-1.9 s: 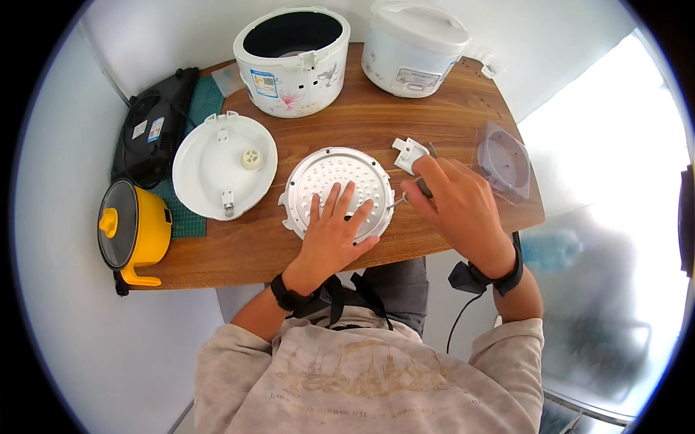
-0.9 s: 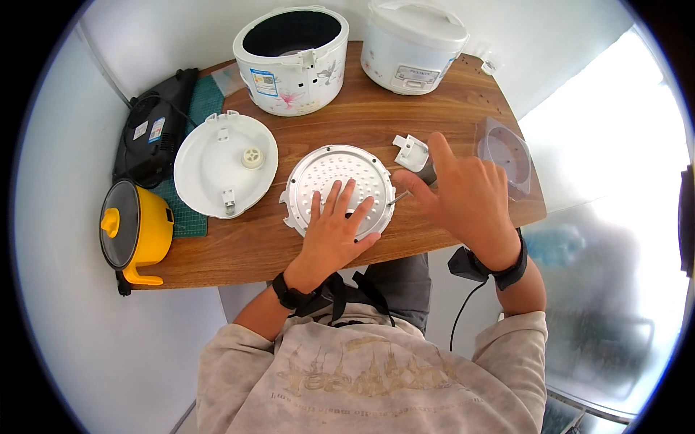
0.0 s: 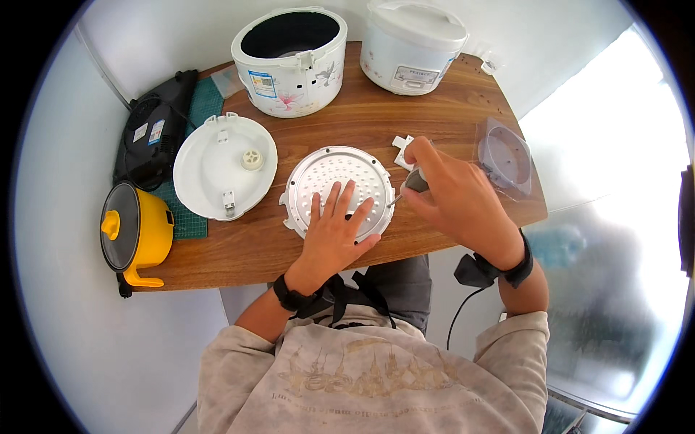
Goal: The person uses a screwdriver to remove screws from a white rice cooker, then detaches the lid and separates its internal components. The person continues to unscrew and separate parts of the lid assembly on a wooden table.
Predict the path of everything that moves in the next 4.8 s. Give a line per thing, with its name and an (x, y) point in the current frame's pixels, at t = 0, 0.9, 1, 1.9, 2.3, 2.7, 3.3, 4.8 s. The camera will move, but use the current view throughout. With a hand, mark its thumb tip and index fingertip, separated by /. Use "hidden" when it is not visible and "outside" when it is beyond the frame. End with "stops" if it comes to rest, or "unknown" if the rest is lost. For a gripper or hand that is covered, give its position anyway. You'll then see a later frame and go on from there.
grey-handled screwdriver: (414, 182) (418, 184) (419, 179) (421, 179) (420, 184) (423, 179) (421, 186) (461, 215)
right hand: (399, 187)/(417, 158) (409, 177)/(425, 164) (412, 181)/(427, 164) (412, 184)/(421, 157) (415, 193)/(424, 167) (418, 189)/(430, 162) (417, 195)/(418, 170) (462, 216)/(472, 196)

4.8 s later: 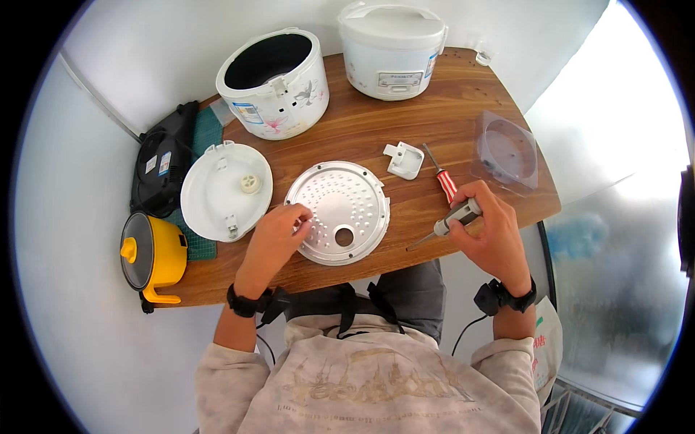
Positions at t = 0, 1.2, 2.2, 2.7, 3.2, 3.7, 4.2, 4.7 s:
grey-handled screwdriver: (451, 221) (446, 221) (417, 154) (407, 142) (393, 138) (385, 134) (376, 136) (362, 142)
left hand: (307, 224)/(307, 217) (327, 201)/(325, 198) (359, 208)/(354, 173) (365, 211)/(351, 166) (367, 214)/(359, 172) unknown
right hand: (453, 222)/(461, 200) (449, 221)/(457, 198) (421, 157)/(427, 139) (407, 139)/(415, 123) (380, 136)/(399, 120) (370, 130)/(391, 117) (361, 135)/(377, 119) (348, 144)/(363, 127)

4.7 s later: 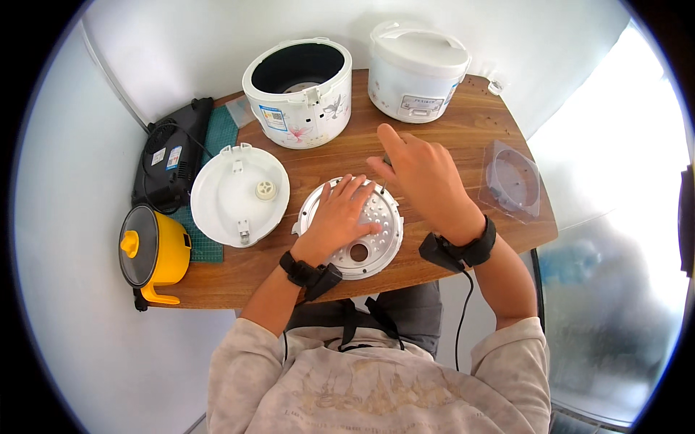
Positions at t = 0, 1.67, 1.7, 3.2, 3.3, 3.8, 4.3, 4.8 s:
right hand: (374, 163)/(390, 148) (379, 158)/(398, 140) (381, 157)/(399, 140) (382, 153)/(391, 139) (386, 156)/(390, 140) (381, 156)/(388, 137) (388, 150)/(383, 121) (383, 152)/(381, 124)

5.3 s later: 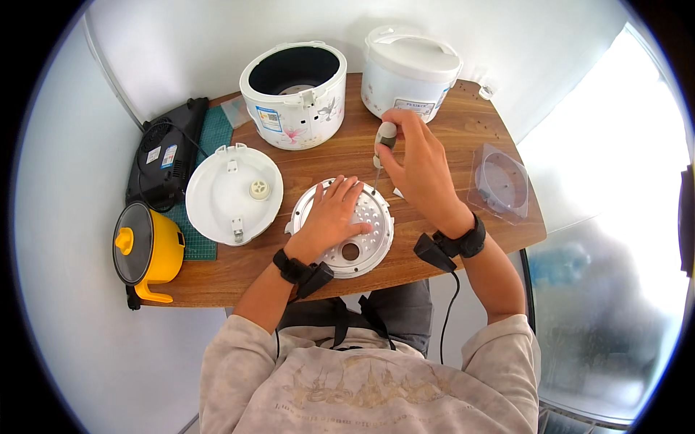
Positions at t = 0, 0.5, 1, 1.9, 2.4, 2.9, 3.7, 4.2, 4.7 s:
grey-handled screwdriver: (382, 149) (382, 149) (383, 152) (391, 167) (403, 164) (406, 170) (389, 158) (376, 152) (368, 154)
right hand: (378, 148)/(383, 124) (377, 148)/(385, 125) (384, 155)/(382, 134) (400, 167)/(405, 144) (417, 164)/(427, 142) (421, 170)/(423, 145) (404, 154)/(398, 133) (391, 151)/(378, 128) (390, 151)/(367, 130)

